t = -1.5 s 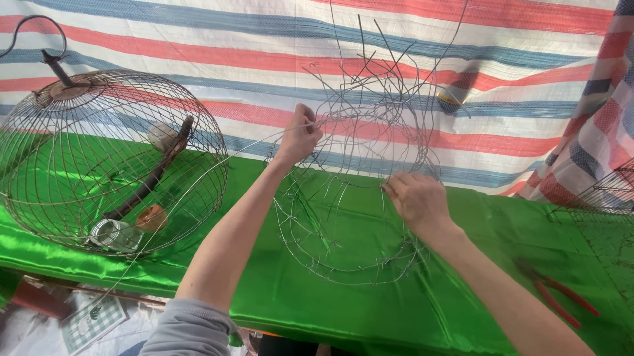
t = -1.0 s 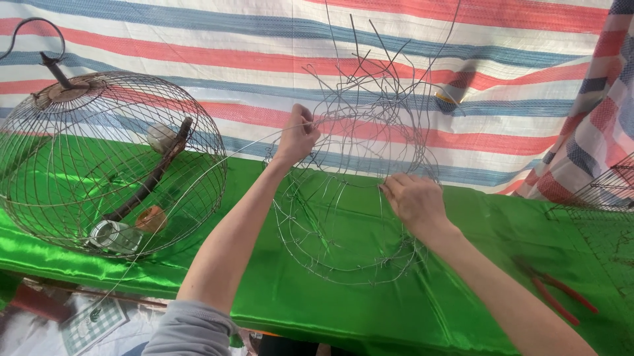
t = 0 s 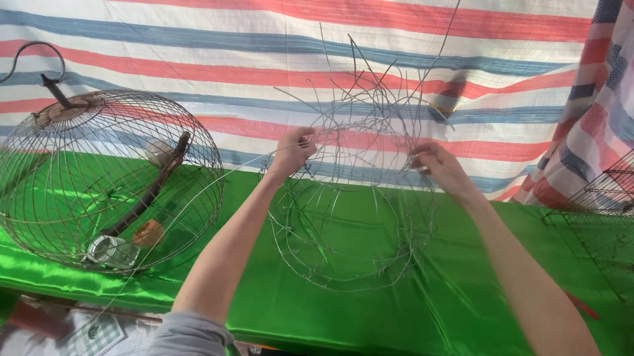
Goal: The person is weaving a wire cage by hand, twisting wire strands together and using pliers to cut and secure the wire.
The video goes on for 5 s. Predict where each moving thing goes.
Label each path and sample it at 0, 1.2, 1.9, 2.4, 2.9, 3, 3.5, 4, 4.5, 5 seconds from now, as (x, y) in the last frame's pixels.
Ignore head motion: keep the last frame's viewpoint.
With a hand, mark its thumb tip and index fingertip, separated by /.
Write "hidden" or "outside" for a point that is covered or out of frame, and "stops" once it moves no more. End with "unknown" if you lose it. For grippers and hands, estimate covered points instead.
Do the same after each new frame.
left hand: (315, 147)/(316, 131) (312, 142)/(315, 128) (322, 150)/(319, 134) (273, 151)/(274, 141) (261, 159)/(263, 153) (262, 158)/(263, 152) (275, 184)/(262, 154) (269, 186)/(267, 154) (277, 179)/(257, 150) (282, 179)/(263, 160)
right hand: (420, 155)/(410, 149) (402, 164)/(402, 145) (404, 158)/(404, 141) (443, 155)/(446, 151) (443, 177)/(425, 181) (444, 177)/(426, 182) (446, 178)/(426, 182) (446, 179)/(426, 183) (450, 180)/(431, 183) (442, 181)/(432, 179)

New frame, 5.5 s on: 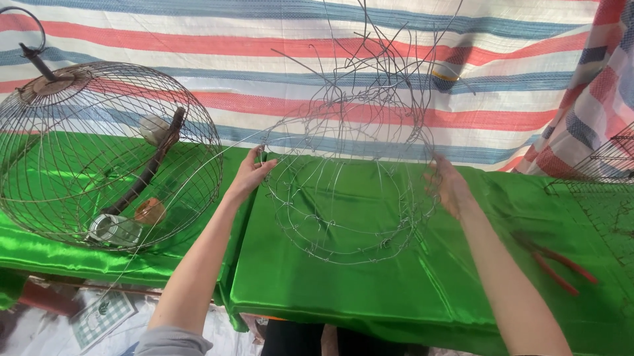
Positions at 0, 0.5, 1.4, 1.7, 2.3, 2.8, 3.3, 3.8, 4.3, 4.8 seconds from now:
unfinished silver wire cage frame: (352, 166) (351, 167) (354, 179) (356, 186) (362, 186) (365, 187) (368, 183) (370, 187) (373, 186) (364, 187)
long silver wire strand: (195, 172) (195, 172) (199, 179) (200, 185) (215, 188) (217, 188) (228, 186) (236, 188) (236, 186) (227, 181)
left hand: (276, 161)/(260, 145) (260, 155)/(250, 153) (277, 211)/(279, 203) (288, 215)/(280, 202) (294, 212)/(290, 199) (290, 212)/(289, 196) (292, 212)/(291, 195) (291, 208)/(290, 193) stops
right hand: (442, 155)/(434, 150) (449, 157)/(439, 153) (446, 167)/(428, 173) (432, 147)/(415, 152) (410, 148)/(395, 151) (412, 148)/(398, 151) (400, 141)/(391, 159) (394, 151)/(399, 157) (393, 150)/(399, 157) (398, 145)/(393, 155)

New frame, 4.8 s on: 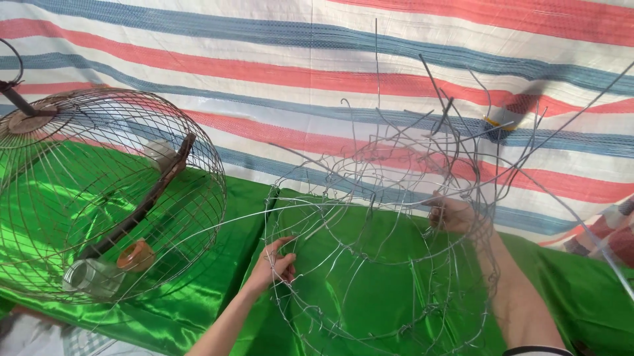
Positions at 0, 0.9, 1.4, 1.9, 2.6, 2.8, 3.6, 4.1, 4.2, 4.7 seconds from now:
unfinished silver wire cage frame: (384, 242) (374, 245) (362, 259) (359, 252) (363, 259) (364, 256) (367, 224) (367, 228) (366, 219) (359, 224)
long silver wire strand: (224, 223) (215, 187) (215, 195) (207, 195) (200, 189) (197, 185) (191, 213) (193, 213) (191, 216) (188, 222)
left hand: (292, 258)/(294, 238) (285, 248)/(292, 235) (283, 245)/(284, 235) (235, 264)/(238, 260) (277, 287)/(279, 284) (271, 281)/(285, 266) (273, 201)/(285, 197) (265, 235)/(268, 205) (266, 260)/(264, 227) outside/(436, 308)
right hand: (431, 191)/(423, 203) (462, 239)/(451, 241) (453, 255)/(446, 260) (451, 253)/(446, 257) (460, 247)/(439, 249) (458, 252)/(442, 250) (464, 267)/(449, 258) (457, 266)/(445, 259) (450, 266)/(441, 260) (446, 261)/(439, 265)

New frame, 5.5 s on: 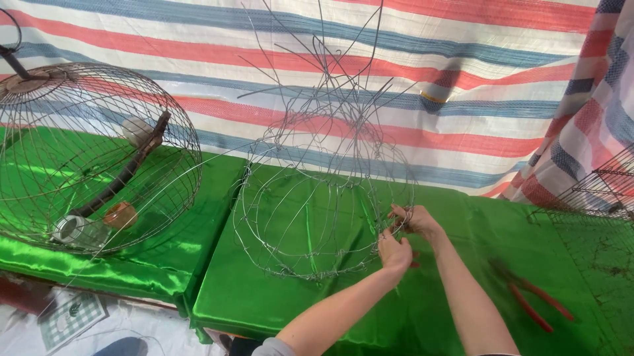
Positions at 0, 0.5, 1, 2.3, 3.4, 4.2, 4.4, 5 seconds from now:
left hand: (404, 241)/(393, 231) (397, 245)/(397, 231) (397, 246)/(398, 233) (222, 218)/(227, 204) (234, 207)/(237, 214) (278, 239)/(259, 203) (266, 236)/(259, 204) (237, 201)/(230, 173)
right hand: (389, 205)/(393, 215) (391, 204)/(391, 211) (391, 203)/(391, 211) (446, 166)/(444, 154) (355, 132)/(369, 118) (405, 138)/(393, 141) (395, 145)/(385, 149) (425, 145)/(415, 154)

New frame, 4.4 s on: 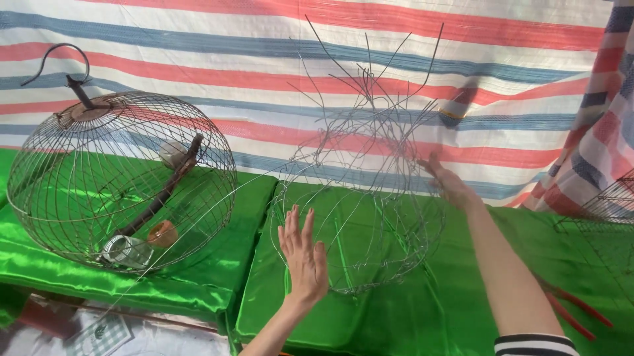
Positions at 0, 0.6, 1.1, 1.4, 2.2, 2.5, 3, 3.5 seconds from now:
long silver wire strand: (206, 212) (206, 212) (213, 199) (173, 165) (145, 257) (175, 274) (183, 277) (184, 281)
left hand: (320, 241)/(312, 210) (291, 208)/(284, 181) (260, 167)/(269, 161) (196, 159)/(208, 152) (190, 241)/(185, 252) (207, 274)/(198, 277) (210, 277)/(203, 279) (198, 296)/(215, 291)
right hand: (434, 154)/(418, 159) (462, 154)/(447, 163) (459, 182)/(458, 183) (456, 183)/(452, 182) (452, 198)/(450, 187) (448, 199)/(444, 186) (452, 196)/(448, 183) (479, 181)/(476, 159)

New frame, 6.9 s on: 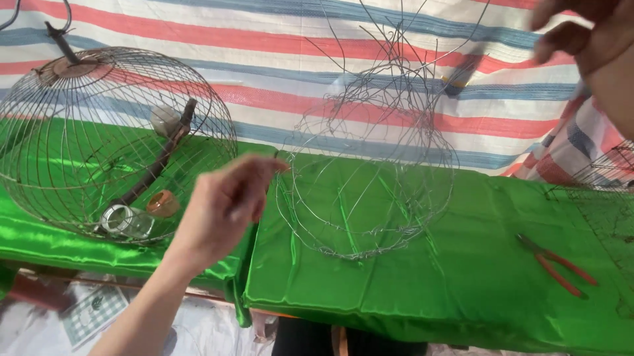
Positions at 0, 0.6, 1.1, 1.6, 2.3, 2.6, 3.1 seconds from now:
unfinished silver wire cage frame: (367, 170) (367, 170) (367, 170) (366, 168) (374, 171) (380, 162) (373, 164)
long silver wire strand: (277, 165) (217, 195) (248, 155) (254, 153) (258, 175) (259, 181) hidden
left hand: (266, 179)/(288, 170) (196, 103)/(223, 117) (263, 130)/(276, 149) (272, 131)/(287, 148) (287, 135)/(303, 167) (293, 135)/(309, 167) (308, 150)/(319, 181)
right hand: outside (476, 141)/(471, 140) (449, 176)/(436, 175) (440, 183)/(435, 179) (454, 147)/(445, 145) (450, 127)/(441, 124) (432, 134)/(422, 132)

